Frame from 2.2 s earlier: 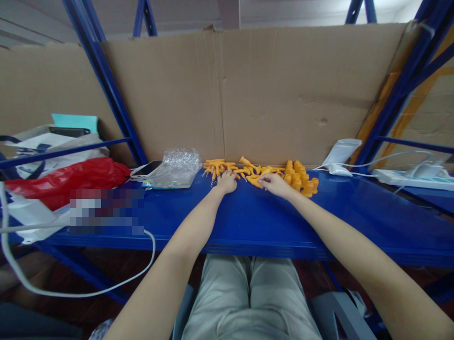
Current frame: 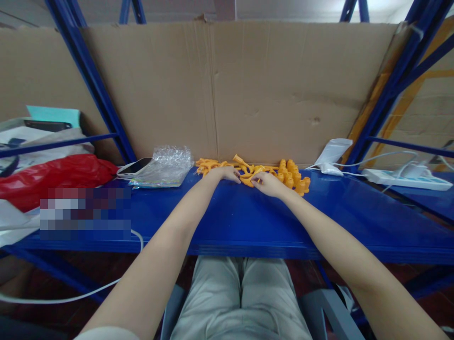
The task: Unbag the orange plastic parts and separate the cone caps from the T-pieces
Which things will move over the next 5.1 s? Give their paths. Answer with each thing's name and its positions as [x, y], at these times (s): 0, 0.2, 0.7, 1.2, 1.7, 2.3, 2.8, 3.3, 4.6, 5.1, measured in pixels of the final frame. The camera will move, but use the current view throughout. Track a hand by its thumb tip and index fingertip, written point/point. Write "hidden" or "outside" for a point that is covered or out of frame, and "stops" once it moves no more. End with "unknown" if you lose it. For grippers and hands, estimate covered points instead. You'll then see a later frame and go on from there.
orange T-piece corkscrew: [247, 181] [247, 181] [246, 180] [246, 182] [243, 186] [245, 176] [247, 171] [242, 167] [238, 169] [237, 170]
left hand: [236, 180]/[241, 179] [237, 179]/[240, 177] [236, 176]/[235, 173] [240, 186]/[246, 178] [245, 192]/[247, 188] [241, 176]/[250, 179] [244, 177]/[249, 179] [238, 172]/[244, 174] [237, 173]/[239, 167] [235, 173]/[237, 167]
right hand: [254, 181]/[248, 183] [253, 182]/[249, 181] [249, 190]/[243, 183] [252, 188]/[250, 192] [248, 186]/[244, 189] [252, 179]/[249, 170] [259, 174]/[254, 170] [255, 163]/[259, 170] [256, 172]/[255, 163] [256, 172]/[255, 167]

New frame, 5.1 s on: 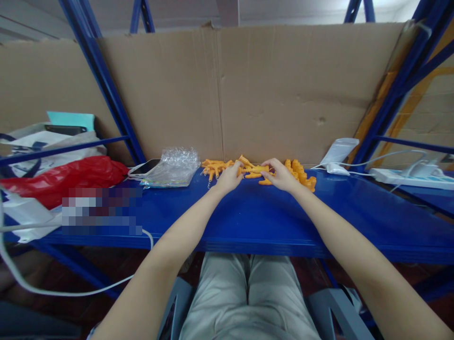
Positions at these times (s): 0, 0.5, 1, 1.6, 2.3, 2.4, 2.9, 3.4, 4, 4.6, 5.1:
orange T-piece corkscrew: [243, 170] [242, 176] [236, 176] [235, 176] [236, 176] [236, 176] [237, 175] [239, 174] [251, 178] [261, 164] [263, 164]
orange cone cap: [262, 169] [262, 169] [273, 165] [275, 171] [278, 176] [279, 177] hidden hidden hidden hidden hidden
left hand: [241, 173]/[243, 167] [247, 181]/[247, 176] [238, 181]/[239, 176] [236, 180]/[238, 175] [237, 180]/[239, 175] [237, 180]/[239, 175] [238, 179]/[242, 173] [237, 178]/[243, 170] [247, 178]/[254, 169] [258, 182]/[259, 178] [264, 186]/[264, 185]
right hand: [261, 172]/[261, 167] [269, 170]/[258, 167] [271, 169]/[272, 167] [268, 173]/[268, 168] [274, 183]/[276, 184] [276, 183]/[277, 184] [276, 186]/[271, 182] [277, 182]/[269, 181] [254, 183]/[251, 183] [260, 174]/[264, 177] [259, 171]/[265, 177]

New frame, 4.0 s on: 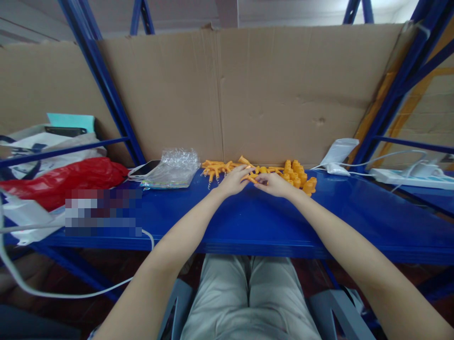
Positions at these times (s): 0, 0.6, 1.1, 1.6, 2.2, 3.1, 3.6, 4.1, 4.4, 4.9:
orange T-piece corkscrew: [251, 178] [261, 164] [263, 164] [259, 166] hidden hidden hidden hidden hidden hidden
orange T-piece corkscrew: [267, 182] [267, 182] [267, 182] [267, 182] [267, 182] [262, 184] [249, 190] [253, 186] [250, 188] [247, 171]
orange cone cap: [263, 171] [263, 171] [263, 171] [263, 171] [263, 171] [264, 172] [263, 176] [261, 181] [261, 185] [263, 171]
left hand: [247, 179]/[254, 169] [259, 183]/[259, 179] [264, 187]/[264, 185] [260, 184]/[261, 184] [235, 175]/[236, 177] [237, 180]/[243, 178] [237, 182]/[241, 168] [256, 193]/[255, 189] [244, 191]/[251, 185] [243, 176]/[247, 168]
right hand: [255, 184]/[251, 184] [260, 175]/[264, 178] [259, 172]/[265, 178] [260, 174]/[261, 178] [261, 181]/[257, 181] [261, 188]/[257, 182] [254, 189]/[249, 184] [265, 184]/[255, 179] [262, 188]/[254, 184] [263, 174]/[258, 167]

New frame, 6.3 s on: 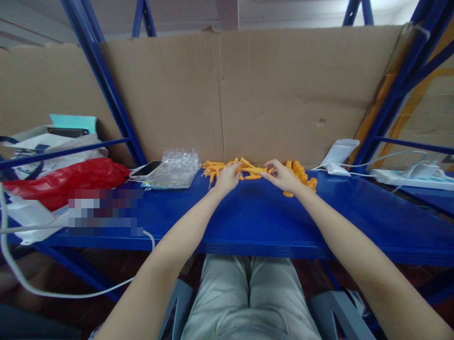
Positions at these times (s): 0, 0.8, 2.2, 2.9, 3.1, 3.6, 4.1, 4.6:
orange T-piece corkscrew: [243, 169] [243, 170] [235, 172] [237, 173] [237, 173] [250, 179] [257, 166] [262, 165]
orange cone cap: [260, 171] [265, 171] [274, 175] [275, 179] [275, 179] hidden hidden hidden
left hand: [237, 172]/[242, 163] [239, 173]/[243, 164] [235, 175]/[236, 167] [237, 176]/[240, 167] [236, 176]/[241, 167] [243, 175]/[254, 171] [248, 174]/[256, 170] [261, 186]/[264, 180]
right hand: [261, 173]/[263, 168] [266, 175]/[262, 168] [270, 181]/[272, 178] [275, 184]/[268, 183] [273, 180]/[266, 178] [253, 185]/[249, 183] [257, 182]/[250, 180] [258, 175]/[255, 174]

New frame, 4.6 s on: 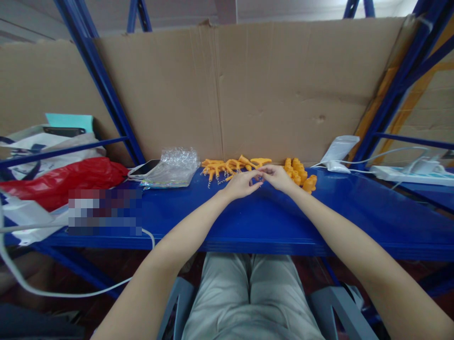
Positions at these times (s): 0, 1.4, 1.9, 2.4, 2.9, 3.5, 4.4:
orange cone cap: [243, 160] [243, 160] [243, 160] [243, 161] [241, 154] [258, 153] [258, 164]
left hand: [261, 184]/[263, 178] [223, 164]/[222, 163] [227, 170]/[224, 163] [227, 172]/[224, 163] [226, 171]/[225, 162] [249, 173]/[247, 165] [238, 168]/[242, 163]
right hand: [258, 173]/[254, 171] [261, 181]/[251, 181] [257, 173]/[250, 173] [248, 169]/[250, 161] [249, 159]/[246, 159] [245, 162]/[246, 156] [259, 156]/[266, 167]

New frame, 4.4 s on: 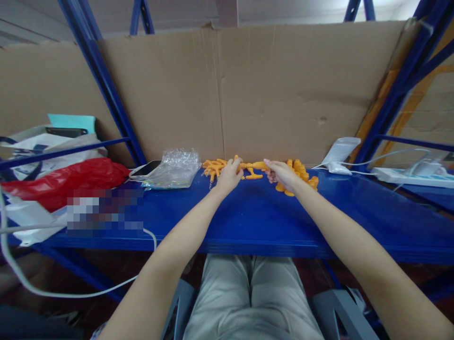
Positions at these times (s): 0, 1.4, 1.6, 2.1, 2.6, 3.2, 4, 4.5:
orange cone cap: [260, 165] [266, 169] [265, 169] [264, 171] stops
orange T-piece corkscrew: [241, 165] [250, 169] [249, 168] [246, 172] [243, 172] [243, 173] [243, 174] [246, 180]
left hand: [239, 169]/[243, 164] [245, 172]/[250, 163] [244, 172]/[249, 164] [246, 176]/[249, 173] [239, 175]/[245, 169] [241, 174]/[248, 169] [244, 177]/[248, 173] [253, 181]/[252, 178]
right hand: [261, 157]/[267, 169] [273, 159]/[274, 169] [272, 160]/[273, 169] [268, 161]/[272, 170] [255, 175]/[256, 173] [257, 177]/[256, 173] [264, 174]/[261, 172] [268, 170]/[262, 169]

